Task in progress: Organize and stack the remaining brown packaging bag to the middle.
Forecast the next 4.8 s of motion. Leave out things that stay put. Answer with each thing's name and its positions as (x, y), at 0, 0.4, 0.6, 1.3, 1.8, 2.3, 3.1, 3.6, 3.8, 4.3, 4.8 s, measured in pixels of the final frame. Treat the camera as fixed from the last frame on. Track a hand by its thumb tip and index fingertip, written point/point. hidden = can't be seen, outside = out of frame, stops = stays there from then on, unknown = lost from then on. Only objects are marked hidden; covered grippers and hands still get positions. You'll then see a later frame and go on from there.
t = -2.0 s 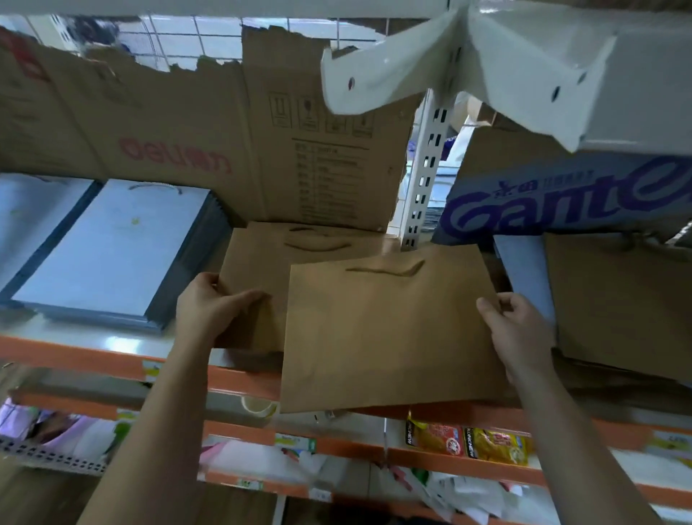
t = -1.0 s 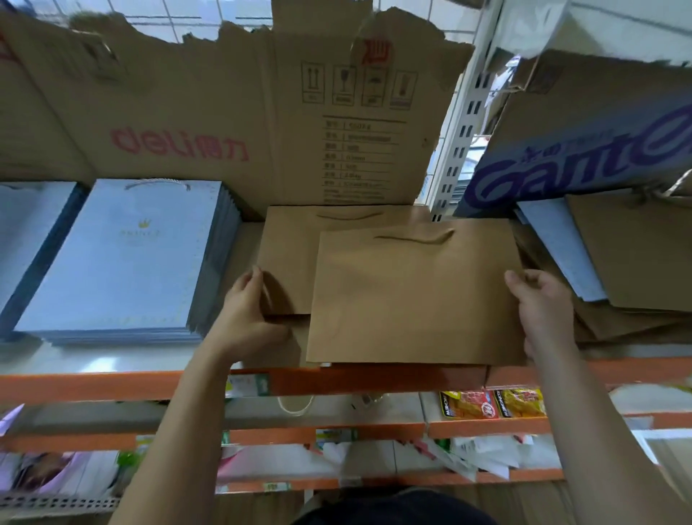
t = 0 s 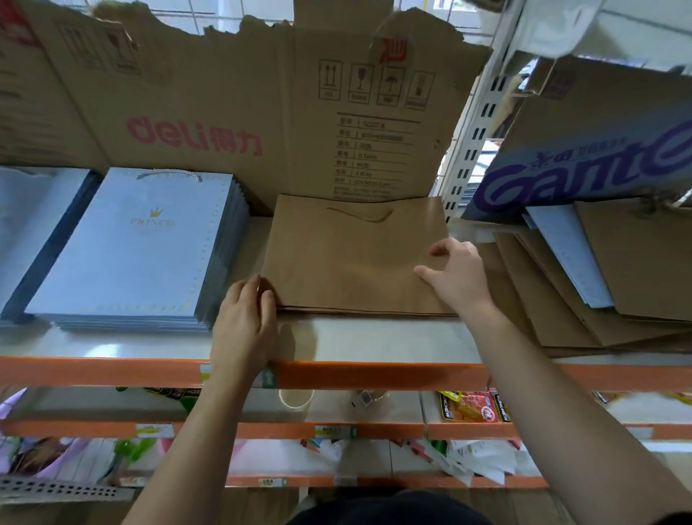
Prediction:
brown paper bag with knotted handles: (649, 260) (649, 260) (649, 260) (649, 260) (649, 260) (657, 266) outside outside outside (690, 282) (593, 265)
light blue Prince gift bag: (571, 253) (571, 253) (571, 253) (571, 253) (571, 253) (571, 253) (597, 247) (582, 266) (572, 267) (565, 297) (483, 297)
left hand: (266, 290)/(258, 275) (270, 291)/(261, 278) (271, 292)/(263, 283) (365, 275)/(354, 258) (553, 281)/(530, 275) (629, 286)/(597, 270) (600, 257)/(571, 236) (582, 273)/(549, 251) (600, 250)/(555, 228) (590, 248)/(551, 248) (488, 260)/(469, 266)
right hand: (417, 266)/(431, 251) (405, 309)/(425, 268) (403, 309)/(427, 266) (510, 284)/(511, 267) outside outside outside outside outside outside outside

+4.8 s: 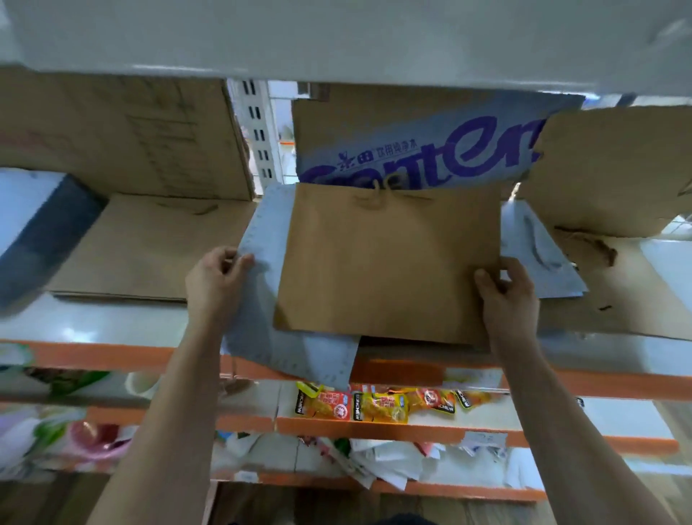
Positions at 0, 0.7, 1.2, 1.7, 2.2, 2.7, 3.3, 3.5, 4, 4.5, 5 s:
brown paper bag with knotted handles: (391, 263) (221, 246) (206, 247) (186, 252) (196, 249) stops
light blue Prince gift bag: (268, 290) (21, 276) outside outside (35, 269) (46, 255) outside outside outside outside outside
left hand: (248, 253)/(241, 259) outside outside outside outside outside outside outside outside outside outside
right hand: (479, 270)/(485, 268) (255, 246)/(266, 243) (236, 245)/(249, 238) (192, 275)/(219, 262) (166, 290)/(228, 257) (176, 257)/(187, 246) (51, 291)/(83, 284) (37, 303)/(65, 286) (40, 304)/(62, 282) stops

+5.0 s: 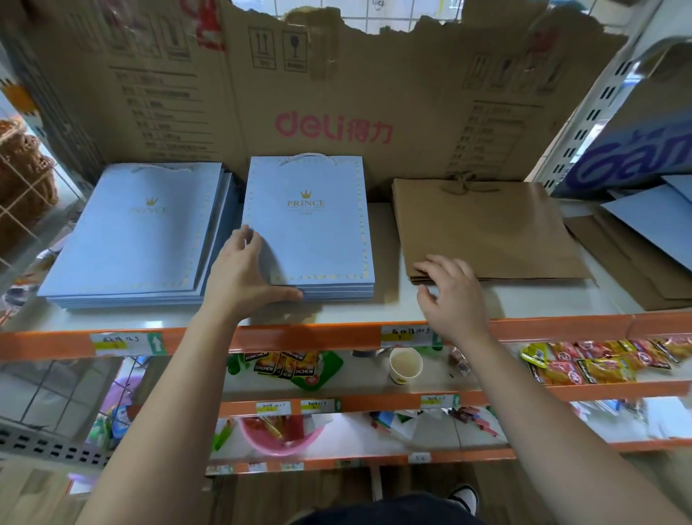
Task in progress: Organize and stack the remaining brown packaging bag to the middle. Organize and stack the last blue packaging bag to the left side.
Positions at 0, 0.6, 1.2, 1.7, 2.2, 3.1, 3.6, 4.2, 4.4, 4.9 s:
light blue Prince gift bag: (681, 186) (681, 186) (681, 186) (681, 186) outside outside outside outside outside (645, 246)
light blue Prince gift bag: (656, 220) (656, 220) (656, 220) (656, 220) (656, 220) (668, 239) (669, 253) outside outside (649, 257)
left hand: (306, 295)/(266, 245) (426, 255)/(412, 239) outside/(675, 266) outside outside outside/(640, 189) outside/(629, 203) outside/(682, 239) outside/(688, 245) (651, 236)/(626, 247)
right hand: (425, 287)/(416, 268) (534, 285)/(527, 271) outside outside outside outside outside outside outside outside

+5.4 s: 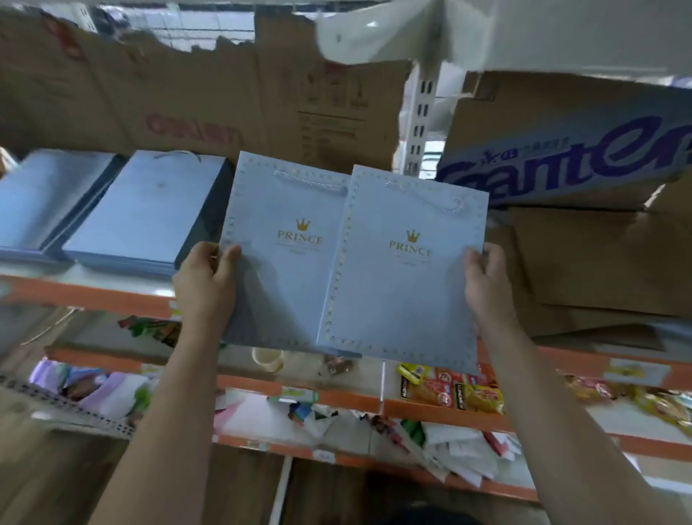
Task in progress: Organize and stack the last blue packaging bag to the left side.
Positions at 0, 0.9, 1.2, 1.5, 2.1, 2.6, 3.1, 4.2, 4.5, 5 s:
light blue Prince gift bag: (405, 267) (275, 202) (240, 202) (201, 216) (185, 241) (188, 246) (193, 250) (233, 210) (228, 211) (214, 211)
light blue Prince gift bag: (290, 254) (165, 191) (117, 177) (62, 188) (59, 201) (36, 196) (45, 195) (23, 192) stops
left hand: (230, 244)/(224, 255) (100, 174)/(105, 187) (59, 168)/(62, 179) outside outside outside outside (40, 231)/(54, 223) (47, 237)/(56, 227) (48, 236)/(58, 228)
right hand: (468, 246)/(469, 249) (289, 169)/(289, 181) (235, 176)/(231, 181) (178, 196)/(169, 198) (136, 216)/(146, 221) (138, 226)/(144, 231) (137, 230)/(142, 233) (178, 196)/(201, 183) (180, 203)/(189, 210) (131, 258)/(163, 237)

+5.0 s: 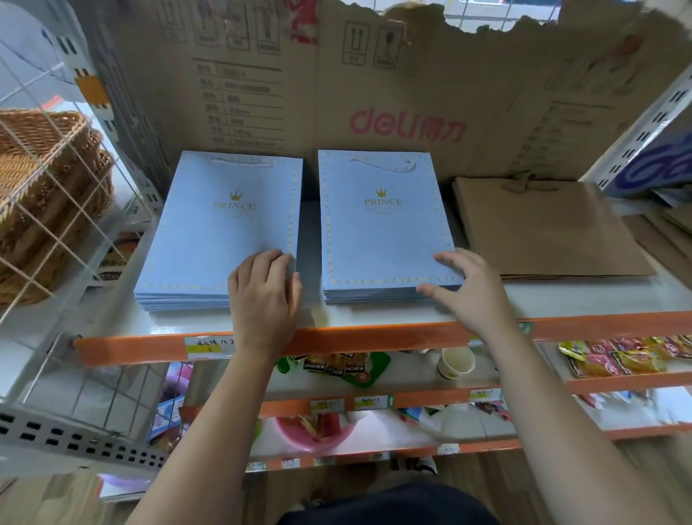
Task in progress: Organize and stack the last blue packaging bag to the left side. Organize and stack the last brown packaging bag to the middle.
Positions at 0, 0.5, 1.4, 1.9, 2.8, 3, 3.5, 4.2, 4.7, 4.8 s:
light blue Prince gift bag: (384, 218) (413, 213) stops
brown paper bag: hidden outside outside outside outside outside outside (651, 223) (582, 237) (577, 236)
brown paper bag: hidden outside outside outside outside outside outside (653, 245) (540, 232) (535, 231)
left hand: (290, 274)/(285, 261) (314, 260)/(307, 244) outside outside outside outside outside (683, 242)/(653, 236) (566, 217)/(511, 219) (562, 228)/(512, 225)
right hand: (417, 285)/(431, 255) (444, 265)/(453, 248) outside outside outside outside outside outside outside outside

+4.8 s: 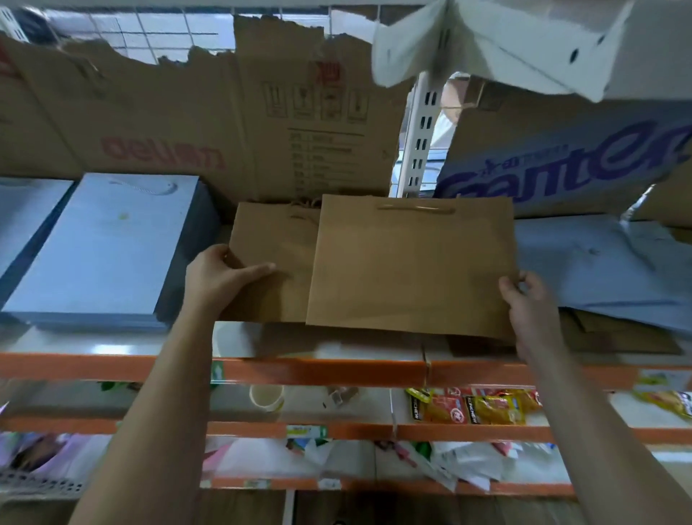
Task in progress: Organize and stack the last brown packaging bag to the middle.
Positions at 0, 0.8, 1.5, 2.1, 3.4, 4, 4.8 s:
brown paper bag: (413, 265) (393, 267) (337, 252) (308, 257) (308, 254) (314, 252) (369, 251)
brown paper bag: (279, 262) (262, 257) (227, 250) hidden hidden hidden hidden
left hand: (276, 260)/(245, 255) (275, 305)/(237, 264) (210, 301)/(201, 274) (210, 297)/(203, 287) (226, 297)/(210, 286) (258, 303)/(221, 266) (535, 268)/(524, 248)
right hand: (501, 276)/(498, 274) (477, 278)/(470, 275) (418, 257)/(414, 259) (367, 278)/(386, 274) (351, 315)/(380, 280) (362, 311)/(380, 282) (679, 293)/(673, 296)

